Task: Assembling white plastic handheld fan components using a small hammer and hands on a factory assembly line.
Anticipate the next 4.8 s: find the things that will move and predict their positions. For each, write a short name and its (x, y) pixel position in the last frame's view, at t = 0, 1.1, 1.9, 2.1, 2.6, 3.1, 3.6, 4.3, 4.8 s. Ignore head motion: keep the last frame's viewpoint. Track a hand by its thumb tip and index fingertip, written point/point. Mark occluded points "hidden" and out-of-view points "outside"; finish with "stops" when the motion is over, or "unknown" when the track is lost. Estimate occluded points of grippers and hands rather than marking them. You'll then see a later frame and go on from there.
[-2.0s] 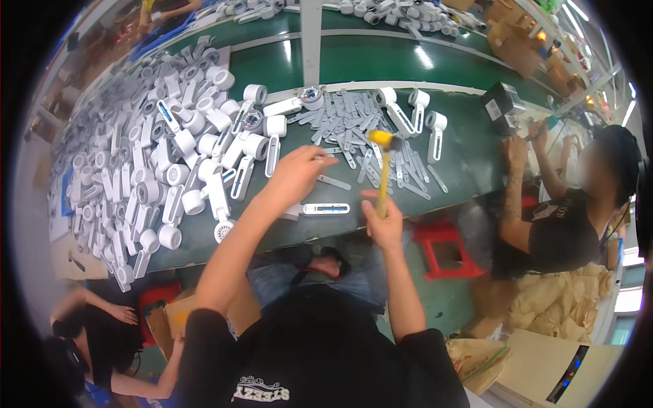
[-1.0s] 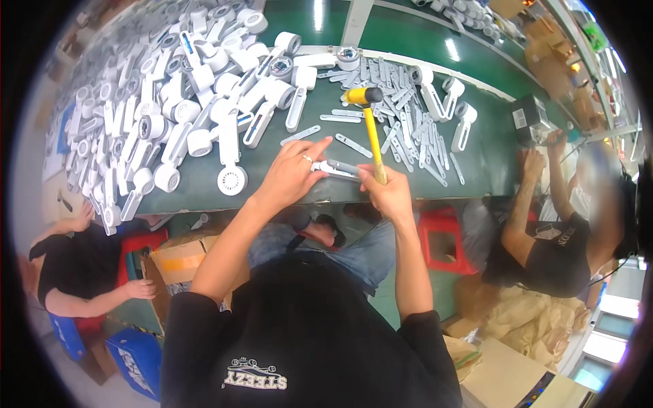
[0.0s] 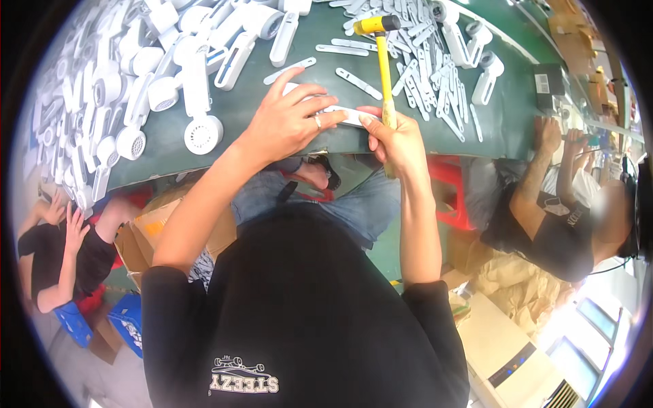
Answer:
yellow-handled small hammer: (386, 76) (400, 160) (423, 160) (410, 160) (378, 138) (380, 137) (378, 135) (374, 135) (371, 142)
white handheld fan body: (332, 110) (337, 110) (355, 106) (366, 106) (361, 101) (357, 104) (361, 101) (356, 102) (352, 107)
gray plastic cover strip: (348, 115) (353, 115) (352, 127) (346, 114) (343, 105) (343, 108) (346, 106) (342, 106) (333, 113)
left hand: (328, 121)/(342, 113) (331, 117)/(350, 113) (339, 111)/(363, 113) (334, 117)/(353, 104) (325, 123)/(337, 106) (323, 123)/(336, 107) (322, 121)/(337, 105) (322, 123)/(333, 107) (326, 122)/(335, 97)
right hand: (361, 117)/(359, 112) (381, 208)/(394, 178) (408, 210)/(417, 181) (403, 207)/(412, 177) (376, 184)/(389, 152) (379, 190)/(393, 156) (377, 192)/(395, 159) (369, 192)/(388, 158) (382, 188)/(403, 155)

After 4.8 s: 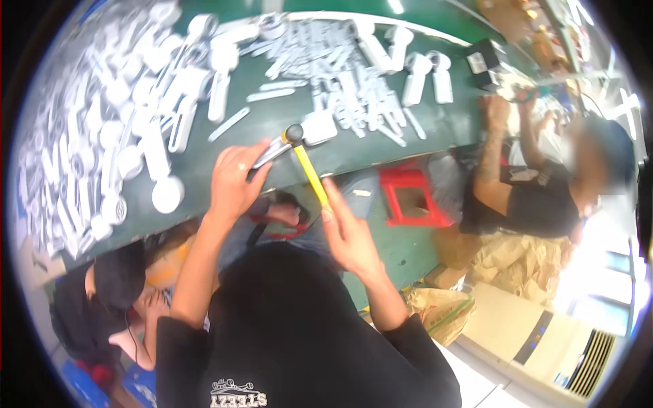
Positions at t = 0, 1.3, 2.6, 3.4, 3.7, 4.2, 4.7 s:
yellow-handled small hammer: (310, 171) (304, 129) (363, 117) (338, 145) (341, 117) (299, 119) (311, 115)
white handheld fan body: (442, 78) (267, 161) (268, 159) (268, 159) (270, 158) (271, 157) (278, 153)
gray plastic cover strip: hidden hidden (272, 71) (279, 186) (297, 151) (286, 155) (295, 151)
left hand: (268, 164)/(268, 139) (45, 130)/(42, 124) (270, 88)/(270, 80) (289, 195)/(291, 166) (268, 169)/(261, 134) (270, 165)/(276, 154) (282, 163)/(288, 152)
right hand: (331, 210)/(342, 174) (309, 169)/(316, 158) (333, 137)/(325, 132) (304, 191)/(299, 182) (317, 157)/(315, 156) (303, 159)/(305, 152) (302, 156)/(302, 152)

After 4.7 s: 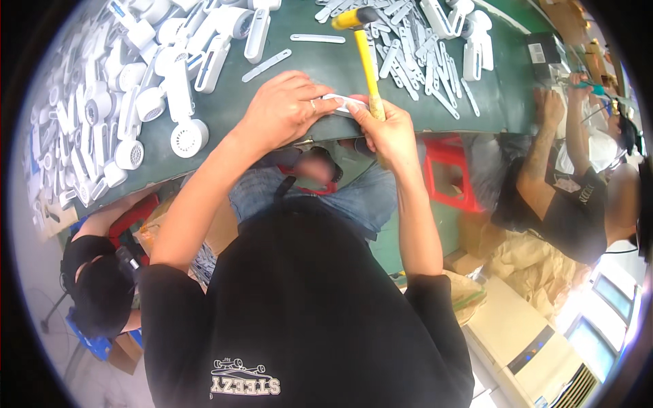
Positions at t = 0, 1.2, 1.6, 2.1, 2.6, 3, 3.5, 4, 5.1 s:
yellow-handled small hammer: (367, 66) (382, 143) (412, 132) (383, 120) (355, 123) (373, 131) (501, 82) (491, 57) (428, 76)
white handheld fan body: (324, 102) (327, 99) (334, 96) (336, 85) (335, 86) (337, 87) (317, 65) (48, 100) hidden
white handheld fan body: (472, 53) (472, 53) (472, 53) (472, 53) (472, 53) (472, 53) (472, 53) (477, 46) (323, 95)
gray plastic cover strip: (345, 102) (343, 102) (332, 118) (323, 91) (316, 97) (320, 95) (300, 76) hidden hidden
left hand: (328, 112)/(338, 102) (327, 107)/(340, 98) (324, 99)/(343, 103) (308, 107)/(319, 92) (313, 109)/(288, 63) (314, 111)/(285, 63) (277, 95)/(281, 77) (50, 103)/(44, 107) (291, 0)/outside
right hand: (351, 109)/(351, 104) (389, 192)/(406, 155) (402, 179)/(411, 147) (386, 181)/(394, 142) (364, 177)/(373, 135) (371, 186)/(384, 144) (467, 96)/(473, 100) (473, 70)/(479, 73) (396, 88)/(392, 87)

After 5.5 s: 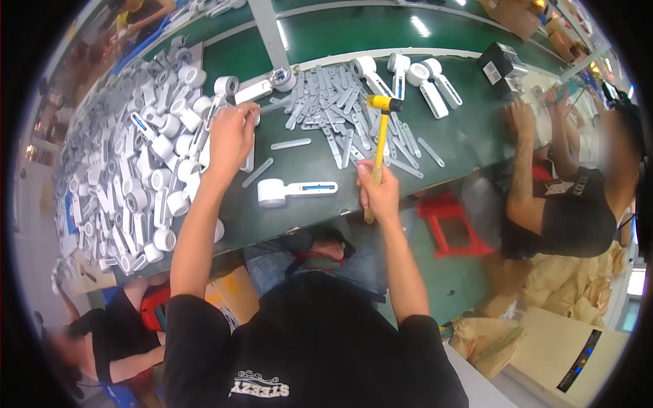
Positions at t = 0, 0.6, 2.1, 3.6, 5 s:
yellow-handled small hammer: (381, 148) (357, 178) (326, 155) (352, 206) (350, 188)
white handheld fan body: (297, 191) (297, 191) (296, 190) (304, 187) (311, 172)
gray plastic cover strip: (251, 114) (318, 206) (313, 187) (320, 186) (304, 179)
left hand: (256, 115)/(255, 112) (301, 210)/(296, 190) (303, 194)/(304, 177) (305, 192)/(317, 182) (297, 197)/(299, 183)
right hand: (360, 168)/(358, 166) (338, 207)/(338, 203) (328, 187)/(325, 181) (363, 242)/(368, 217) (352, 237)/(358, 205)

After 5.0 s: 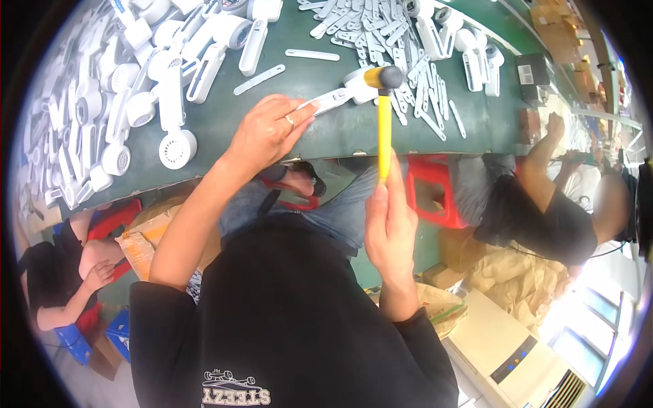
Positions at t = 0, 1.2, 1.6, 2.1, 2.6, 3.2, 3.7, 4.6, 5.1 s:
yellow-handled small hammer: (385, 131) (323, 140) (429, 130) (500, 115) (532, 102) (379, 95) (350, 90) (403, 99) (397, 97)
white handheld fan body: (494, 69) (494, 69) (494, 69) (494, 69) (519, 79) (320, 104) (292, 103) (298, 110) (298, 110)
gray plastic cover strip: (323, 103) (325, 98) (322, 112) (322, 104) (310, 107) hidden hidden hidden hidden
left hand: (307, 121)/(317, 105) (312, 117)/(278, 56) (308, 128)/(294, 77) (301, 121)/(311, 104) (283, 128)/(298, 111) unknown
right hand: (373, 188)/(387, 153) (343, 192)/(346, 151) (407, 159)/(421, 135) (476, 124)/(482, 124) (506, 110)/(509, 115) (361, 130)/(364, 116) (358, 135)/(362, 125) (375, 114)/(374, 107) (372, 114)/(371, 108)

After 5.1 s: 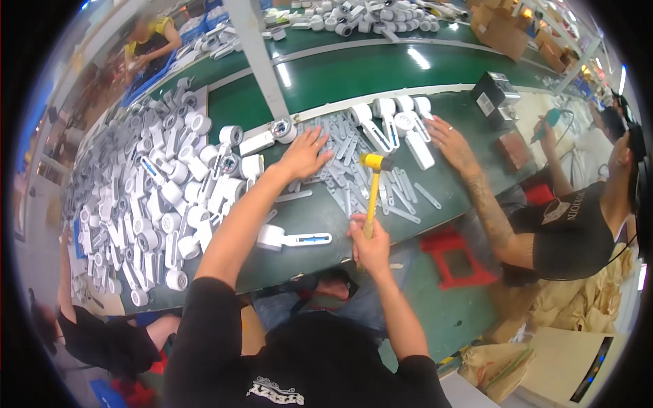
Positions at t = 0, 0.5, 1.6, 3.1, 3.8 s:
yellow-handled small hammer: (372, 201) (399, 209) (329, 206) (353, 256) (378, 250)
white handheld fan body: (293, 239) (293, 239) (301, 234) (306, 234) (319, 230)
gray plastic cover strip: hidden (353, 192) (312, 233) (319, 233) (313, 245)
left hand: (330, 156)/(328, 136) (339, 198)/(352, 190) (303, 243)/(298, 212) (306, 236)/(316, 230) (308, 237)/(325, 236)
right hand: (356, 223)/(356, 217) (368, 224)/(368, 221) (328, 232)/(329, 229) (364, 291)/(369, 267) (381, 283)/(382, 263)

